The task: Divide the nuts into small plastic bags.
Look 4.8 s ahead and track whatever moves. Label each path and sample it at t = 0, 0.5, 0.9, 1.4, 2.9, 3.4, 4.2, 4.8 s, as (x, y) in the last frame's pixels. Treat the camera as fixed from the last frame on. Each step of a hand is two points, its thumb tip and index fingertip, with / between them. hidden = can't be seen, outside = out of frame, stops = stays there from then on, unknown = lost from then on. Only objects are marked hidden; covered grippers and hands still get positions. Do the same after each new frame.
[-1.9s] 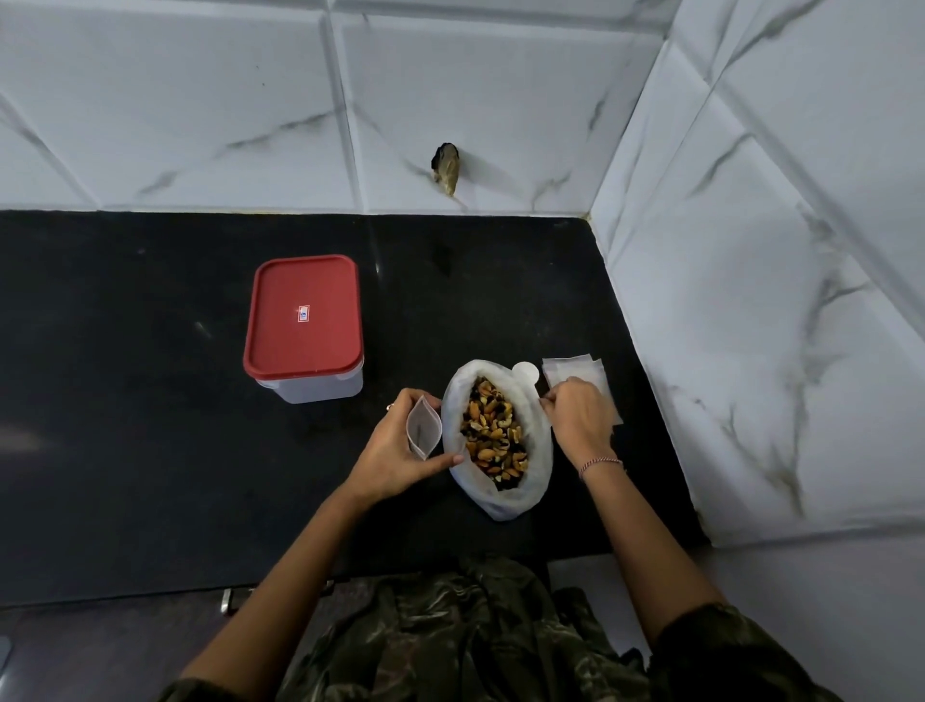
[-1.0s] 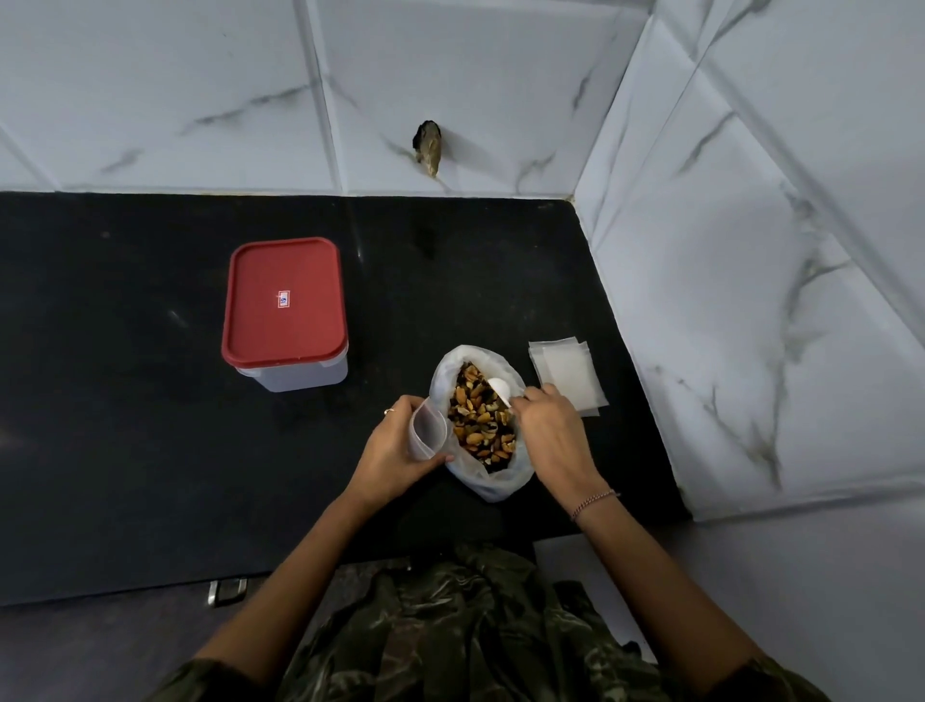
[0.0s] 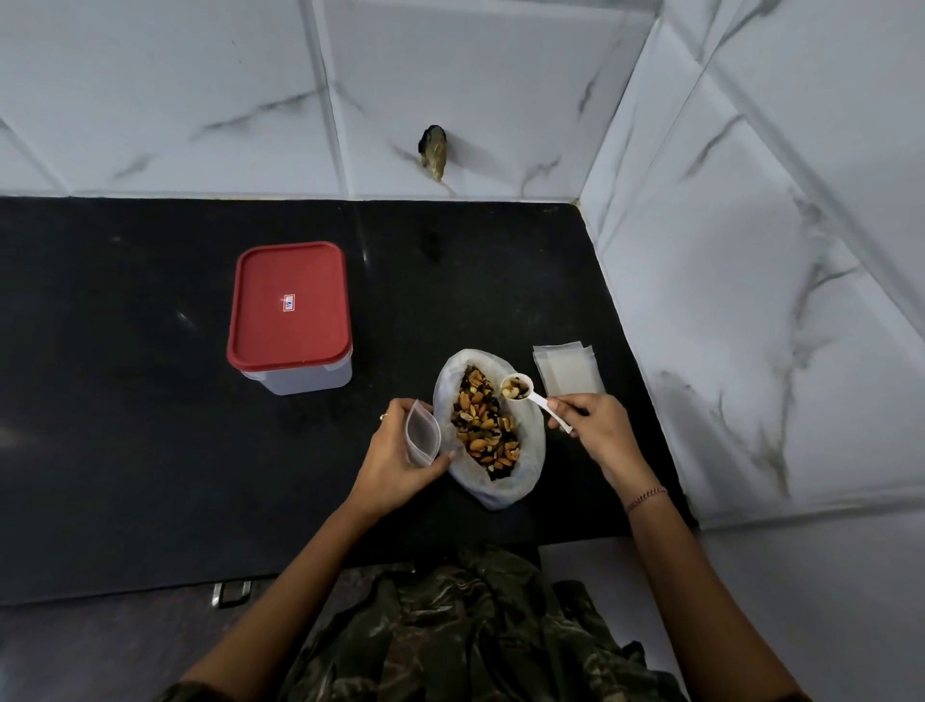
white plastic measuring spoon: (530, 395) (458, 399) (436, 393) (459, 376) (510, 410) (514, 417) (478, 400) (434, 414)
small clear zip bag: (422, 434) (426, 409) (423, 402) (420, 392) (439, 436) (444, 437) (431, 420) (423, 421)
left hand: (458, 454)/(429, 409) (461, 420)/(429, 391) (464, 412)/(427, 382) (455, 410)/(422, 376) (469, 454)/(447, 424) (474, 454)/(451, 428) (471, 443)/(432, 411) (452, 426)/(425, 398)
right hand: (550, 401)/(542, 402) (477, 403)/(473, 394) (460, 411)/(467, 409) (482, 390)/(481, 386) (525, 399)/(525, 410) (531, 406)/(528, 413) (498, 402)/(492, 400) (468, 422)/(458, 403)

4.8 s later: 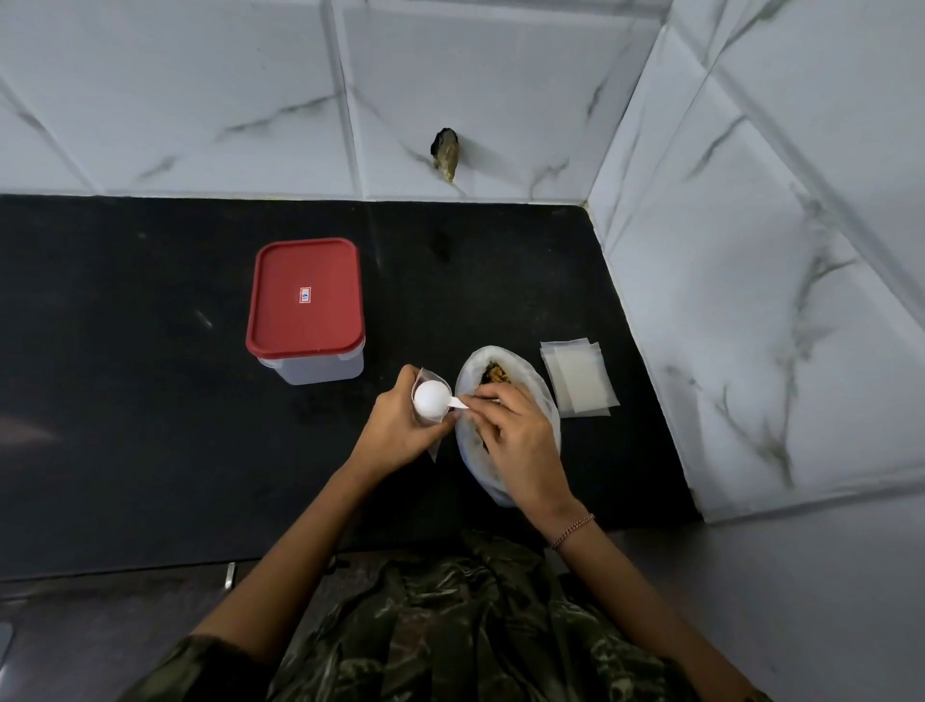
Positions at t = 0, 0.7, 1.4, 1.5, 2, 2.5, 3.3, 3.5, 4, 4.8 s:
white plastic measuring spoon: (444, 401) (501, 387) (538, 397) (540, 395) (523, 402) (527, 402) (534, 397) (511, 381) (450, 388) (457, 393)
small clear zip bag: (432, 410) (431, 404) (448, 425) (450, 425) (453, 430) (455, 429) (450, 413) (453, 406) (441, 400) (428, 395)
left hand: (461, 415)/(435, 387) (460, 420)/(434, 390) (475, 441)/(450, 412) (476, 441)/(450, 413) (479, 446)/(454, 419) (480, 447)/(457, 419) (478, 428)/(450, 404) (478, 421)/(453, 396) (469, 402)/(444, 381) (462, 409)/(428, 385)
right hand: (477, 409)/(467, 391) (517, 399)/(514, 382) (558, 408)/(551, 396) (555, 398)/(549, 388) (531, 389)/(525, 385) (542, 394)/(542, 405) (550, 399)/(544, 404) (528, 384)/(521, 386) (475, 404)/(469, 385) (461, 422)/(458, 407)

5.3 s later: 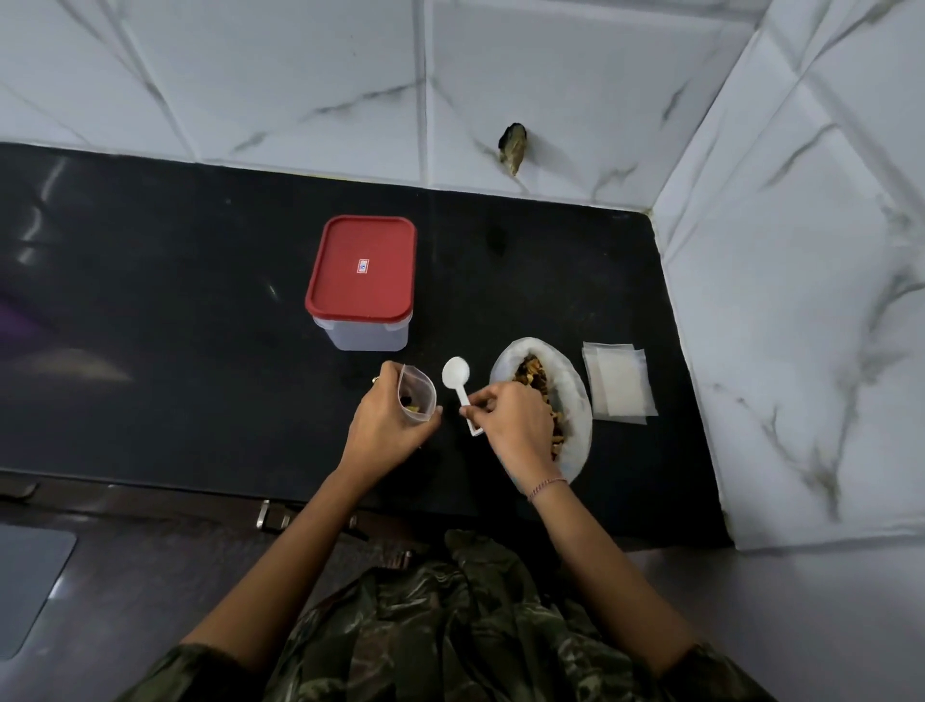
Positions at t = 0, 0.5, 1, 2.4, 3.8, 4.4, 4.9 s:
small clear zip bag: (416, 395) (408, 389) (404, 380) (431, 358) (410, 354) (378, 397) (372, 382)
left hand: (441, 410)/(414, 383) (430, 405)/(404, 378) (431, 395)/(406, 368) (417, 343)/(419, 339) (402, 336)/(403, 338) (353, 368)/(359, 373) (342, 370)/(327, 345)
right hand: (464, 402)/(471, 396) (463, 399)/(462, 399) (400, 378)/(408, 369) (412, 344)/(425, 340) (437, 338)/(426, 344) (399, 370)/(399, 376) (395, 372)/(406, 348)

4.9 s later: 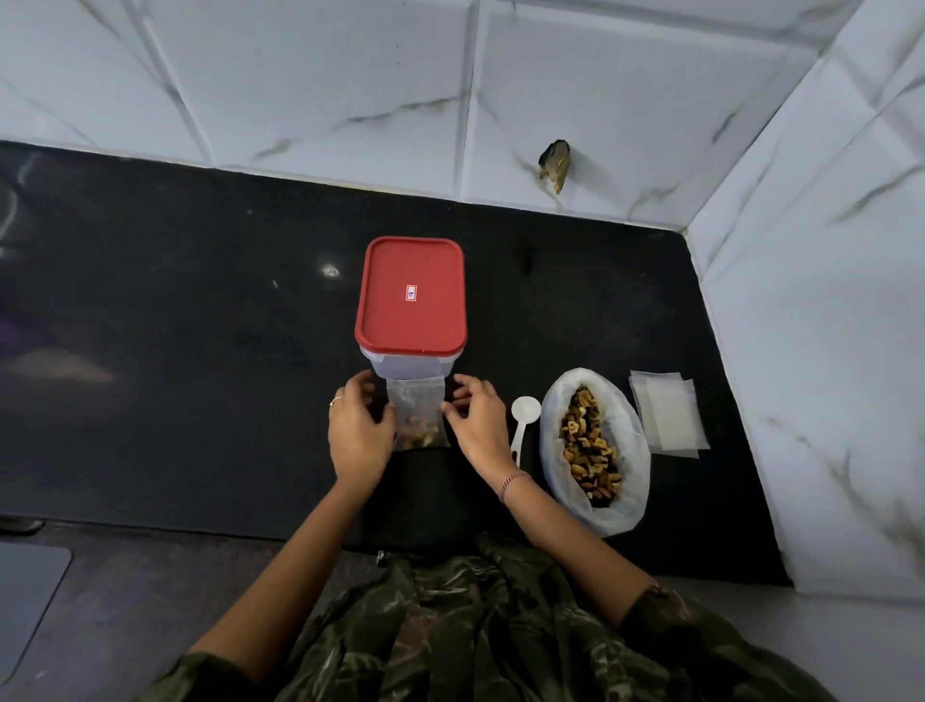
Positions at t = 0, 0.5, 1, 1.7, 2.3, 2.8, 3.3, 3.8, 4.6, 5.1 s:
small clear zip bag: (673, 414) (673, 414) (673, 414) (672, 412) (674, 399) (662, 375) (617, 396) (585, 384) (555, 397) (561, 381)
left hand: (389, 404)/(372, 377) (402, 438)/(408, 416) (477, 411)/(475, 382) (683, 409)/(655, 392) (681, 398)/(666, 397) (626, 349)/(630, 351) (590, 355)/(602, 356) (564, 374)/(564, 373) (538, 364)/(541, 354) (543, 417)/(532, 317)
right hand: (444, 405)/(452, 378) (438, 440)/(424, 402) (500, 413)/(492, 374) (680, 406)/(689, 411) (692, 392)/(689, 394) (678, 368)/(680, 364) (622, 373)/(627, 355) (589, 375)/(596, 367) (549, 410)/(565, 381) (548, 405)/(562, 402)

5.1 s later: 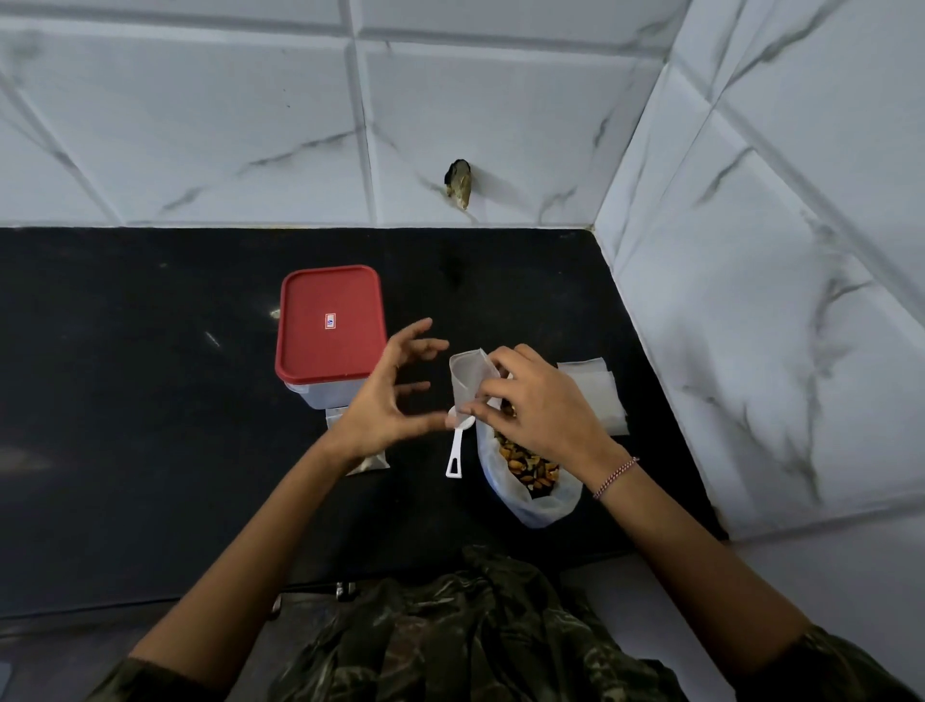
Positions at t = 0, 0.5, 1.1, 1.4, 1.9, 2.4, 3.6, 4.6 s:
white plastic measuring spoon: (458, 436) (458, 436) (456, 416) (536, 414) (545, 441) (542, 424) (541, 412) (545, 422)
small clear zip bag: (473, 381) (429, 414) (439, 445) (449, 447) (463, 456) (487, 469) (493, 452) (495, 463)
left hand: (458, 417)/(437, 325) (469, 422)/(443, 391) (466, 463)/(436, 411) (472, 465)/(454, 418) (485, 466)/(476, 412) (504, 480)/(501, 439) (509, 464)/(504, 431) (513, 478)/(507, 434)
right hand: (463, 405)/(480, 401) (478, 382)/(480, 371) (461, 431)/(471, 441) (541, 430)/(545, 421) (549, 446)/(555, 450) (547, 419)/(549, 421) (548, 407)/(546, 402) (557, 423)/(556, 422)

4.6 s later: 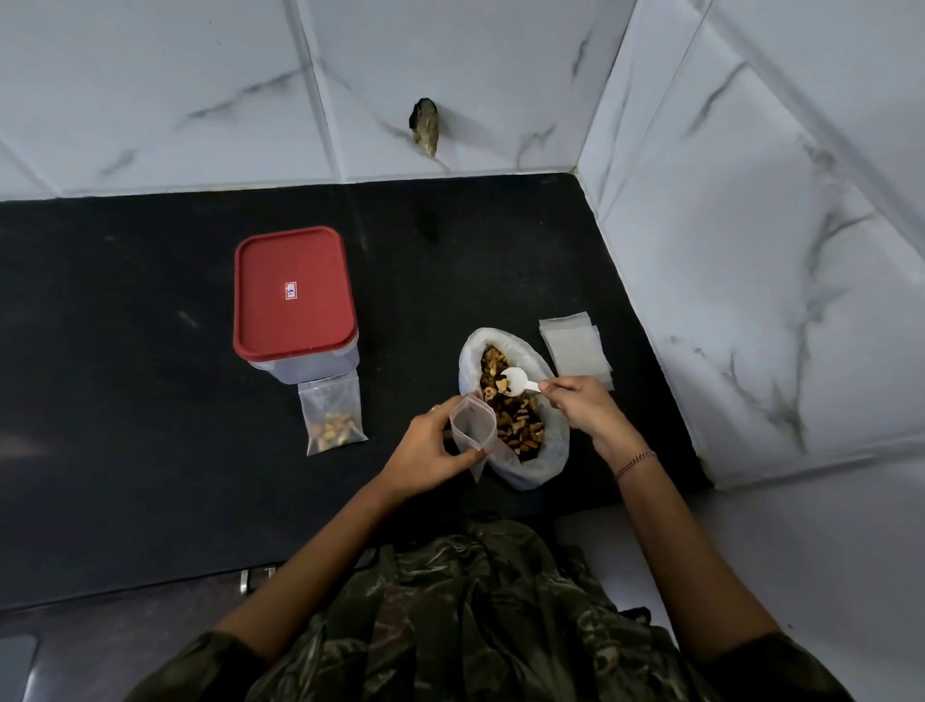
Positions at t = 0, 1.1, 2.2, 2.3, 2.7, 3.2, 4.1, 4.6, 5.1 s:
white plastic measuring spoon: (526, 384) (446, 388) (500, 410) (506, 412) (526, 407) (513, 360) (513, 386) (522, 391) (513, 375)
small clear zip bag: (474, 430) (437, 397) (431, 404) (433, 405) (442, 413) (455, 416) (466, 427) (475, 433) (474, 436)
left hand: (492, 444)/(485, 399) (459, 404)/(438, 377) (460, 416)/(440, 383) (461, 418)/(443, 383) (466, 425)/(451, 393) (478, 429)/(465, 398) (491, 437)/(473, 413) (496, 443)/(481, 416) (494, 437)/(482, 415)
right hand: (539, 384)/(538, 382) (464, 407)/(459, 387) (524, 443)/(513, 409) (530, 445)/(517, 411) (552, 429)/(540, 401) (528, 366)/(519, 352) (523, 375)/(515, 373) (534, 377)/(530, 377) (524, 383)/(511, 365)

